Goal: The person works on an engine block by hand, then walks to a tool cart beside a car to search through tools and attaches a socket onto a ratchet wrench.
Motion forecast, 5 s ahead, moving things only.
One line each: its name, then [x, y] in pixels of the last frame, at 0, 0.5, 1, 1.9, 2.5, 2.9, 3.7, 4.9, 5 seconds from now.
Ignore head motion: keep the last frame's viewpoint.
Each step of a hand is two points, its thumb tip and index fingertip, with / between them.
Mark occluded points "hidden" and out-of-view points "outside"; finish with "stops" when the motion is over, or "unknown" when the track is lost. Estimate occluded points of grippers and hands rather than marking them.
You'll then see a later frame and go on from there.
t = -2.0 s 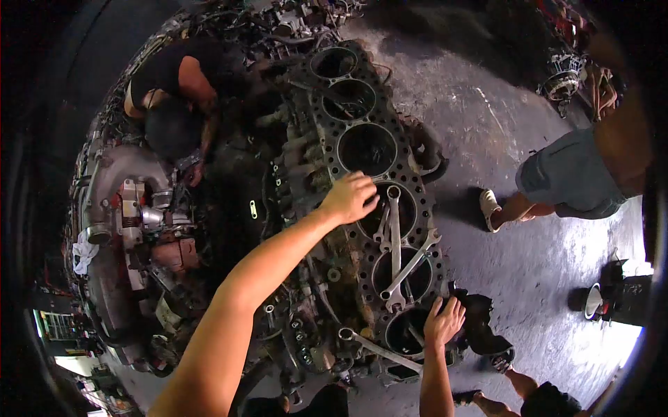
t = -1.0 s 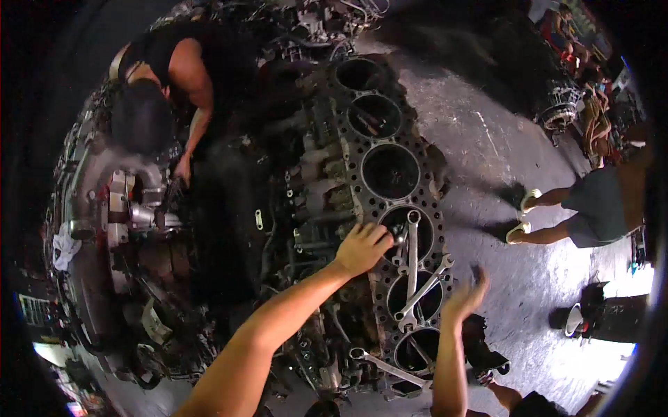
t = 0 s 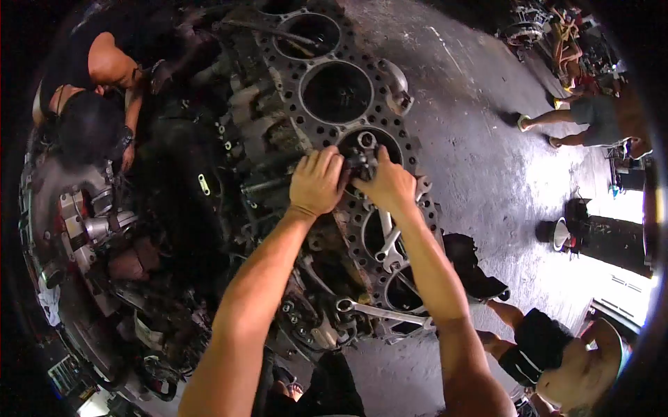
ratchet wrench with extension bar: [342, 171] [350, 161] [353, 160] [353, 160] [355, 161] [358, 163] [337, 221] outside outside
bunch of combination wrenches: [378, 193] [448, 201] [426, 212] [406, 257] [405, 249] [405, 249] [405, 249] hidden hidden
left hand: [344, 170]/[340, 157] [347, 168]/[340, 156] [348, 168]/[340, 155] [348, 169]/[340, 156] [349, 168]/[341, 156] [356, 170]/[347, 157] [334, 235]/[320, 204] outside outside
right hand: [360, 181]/[385, 153] [442, 204]/[439, 194] [422, 210]/[422, 202] [409, 248]/[423, 235] [427, 247]/[428, 232] [448, 293]/[454, 282] [442, 292]/[454, 281] outside outside

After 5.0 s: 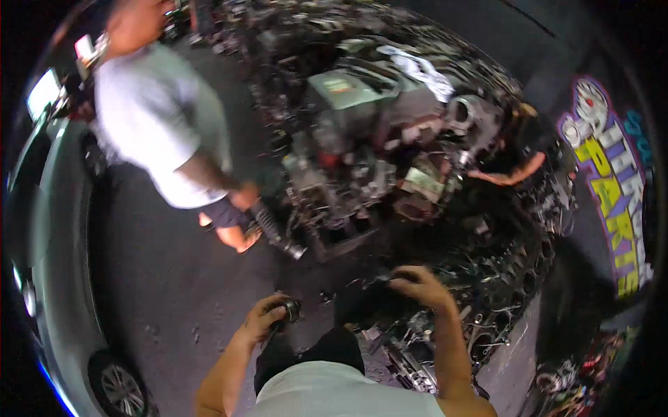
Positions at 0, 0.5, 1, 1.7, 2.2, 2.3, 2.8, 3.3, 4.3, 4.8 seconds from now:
ratchet wrench with extension bar: [287, 310] [127, 334] [58, 258] [84, 138] [89, 103] [93, 96] [90, 90] [67, 110] [32, 167] [23, 197]
dark socket: hidden [131, 326] [62, 246] [89, 133] [93, 98] [96, 91] [92, 88] [68, 107] [32, 165] [23, 196]
left hand: [284, 307]/[293, 300] [113, 330]/[128, 325] [55, 260]/[60, 257] [80, 135]/[84, 138] [89, 101]/[90, 101] [92, 95]/[93, 95] [90, 88]/[91, 89] [67, 108]/[67, 109] [32, 166]/[32, 169] [23, 196]/[23, 198]
right hand: [395, 287]/[395, 275] [137, 325]/[144, 329] [60, 243]/[63, 248] [88, 136]/[90, 139] [91, 99]/[93, 102] [94, 94]/[96, 97] [91, 90]/[92, 92] [68, 109]/[69, 110] [33, 166]/[32, 167] [24, 195]/[23, 197]

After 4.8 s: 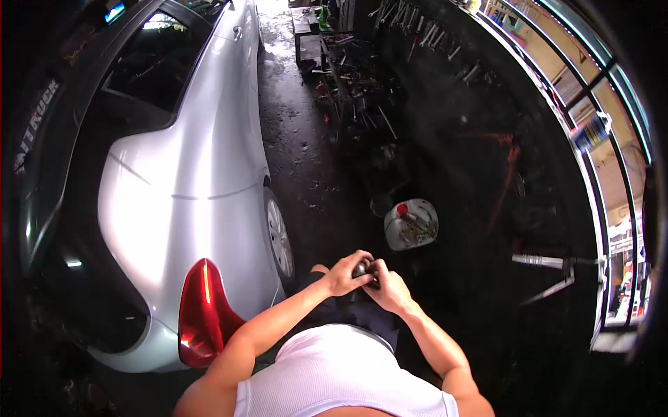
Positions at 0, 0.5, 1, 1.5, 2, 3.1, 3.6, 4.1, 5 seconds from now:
ratchet wrench with extension bar: [362, 270] [320, 141] [289, 99] [283, 93] [289, 90] [282, 78] [275, 105] [283, 103] [284, 76]
dark socket: [375, 279] [331, 139] [359, 74] [360, 70] [361, 77] hidden hidden hidden hidden
short chrome socket: hidden hidden hidden hidden hidden [321, 54] [316, 72] [348, 81] [352, 76]
left hand: [371, 278]/[370, 261] [325, 144]/[323, 145] [289, 97]/[289, 100] [280, 90]/[281, 94] [292, 87]/[287, 92] [286, 76]/[282, 80] [279, 102]/[275, 107] [288, 100]/[281, 106] [289, 75]/[283, 78]
right hand: [366, 286]/[373, 269] [326, 144]/[328, 136] [354, 74]/[355, 74] [354, 71]/[359, 69] [356, 78]/[361, 75] [321, 55]/[322, 55] [320, 70]/[320, 72] [349, 80]/[350, 81] [351, 76]/[354, 76]

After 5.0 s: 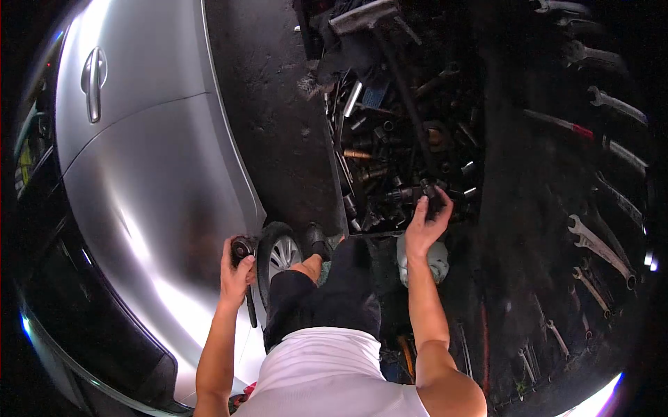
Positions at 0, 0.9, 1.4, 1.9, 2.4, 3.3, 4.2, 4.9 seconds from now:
ratchet wrench with extension bar: [242, 251] [225, 172] [212, 152] [209, 131] [211, 124] [232, 122] [242, 130] [259, 134]
metal-headed mallet: [365, 16] [365, 16] [369, 8] [412, 45] hidden hidden [411, 78] [411, 78]
black rag: [350, 52] [350, 52] [350, 52] [369, 46] [405, 80] [385, 68] [410, 154] [409, 152]
left hand: [251, 255]/[242, 240] [235, 171]/[234, 163] [221, 151]/[221, 146] [218, 129]/[218, 125] [218, 121]/[220, 120] [237, 119]/[240, 118] [249, 129]/[250, 127] [268, 132]/[267, 131]
right hand: [424, 197]/[436, 189] [318, 119]/[314, 85] [330, 36]/[319, 12] [372, 63]/[367, 52] [430, 123]/[431, 98] [349, 43]/[358, 16] [415, 179]/[418, 161] [402, 18]/[413, 11]

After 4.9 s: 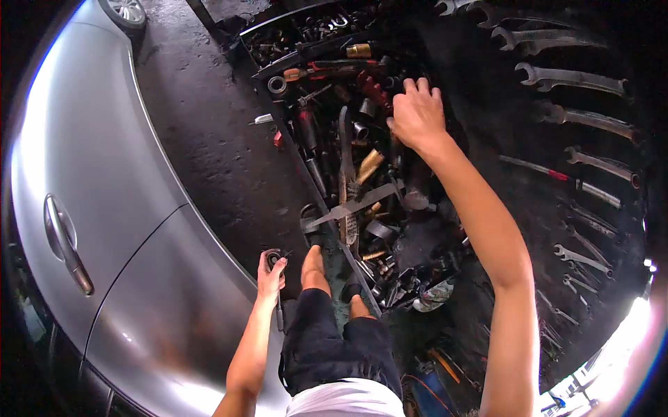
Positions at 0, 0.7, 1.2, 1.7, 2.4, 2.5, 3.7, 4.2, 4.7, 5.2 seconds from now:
ratchet wrench with extension bar: [273, 261] [279, 253] [274, 254] [264, 256] [265, 253] [261, 257] outside outside outside outside
red-handled screwdriver: [376, 92] [444, 109] hidden hidden hidden hidden hidden hidden hidden hidden
red and black tool: [342, 69] [342, 69] [342, 69] [342, 69] [342, 80] [350, 97] [349, 129] stops
deep chrome socket: hidden hidden hidden hidden [370, 66] [382, 81] outside outside outside outside
left hand: [284, 258]/[278, 254] [288, 249]/[283, 246] [284, 252]/[278, 248] [274, 254]/[270, 250] [274, 251]/[270, 247] [270, 254]/[266, 250] outside outside outside outside
right hand: [395, 116]/[404, 104] [447, 142]/[462, 122] [382, 82]/[383, 58] [411, 112]/[413, 93] [357, 100]/[379, 62] [370, 117]/[391, 77] outside outside outside outside

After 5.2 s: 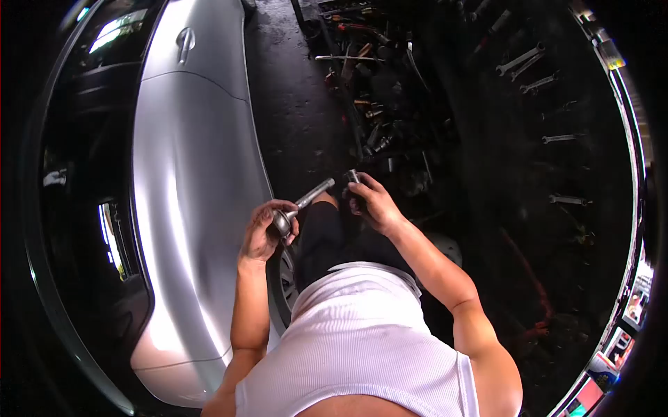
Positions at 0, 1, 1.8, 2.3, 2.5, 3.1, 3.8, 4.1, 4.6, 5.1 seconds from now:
ratchet wrench with extension bar: [285, 219] [308, 25] [349, 152] [328, 174] [333, 193] [330, 325] outside outside outside [413, 332]
chrome socket: hidden hidden [387, 105] [387, 110] [384, 107] [399, 279] outside [380, 411] [357, 264] [369, 144]
left hand: [264, 212]/[292, 205] [308, 9]/[319, 15] [372, 110]/[381, 107] [378, 106]/[393, 107] [375, 101]/[392, 114] [425, 267]/[387, 290] outside outside/[377, 409] [358, 278]/[363, 259] [369, 151]/[371, 132]
right hand: [352, 184]/[349, 177] [306, 57]/[318, 56] [334, 132]/[328, 140] [314, 151]/[308, 156] [319, 168]/[314, 170] [322, 300]/[320, 296] outside/[305, 414] outside/[322, 413] outside [389, 326]/[375, 332]

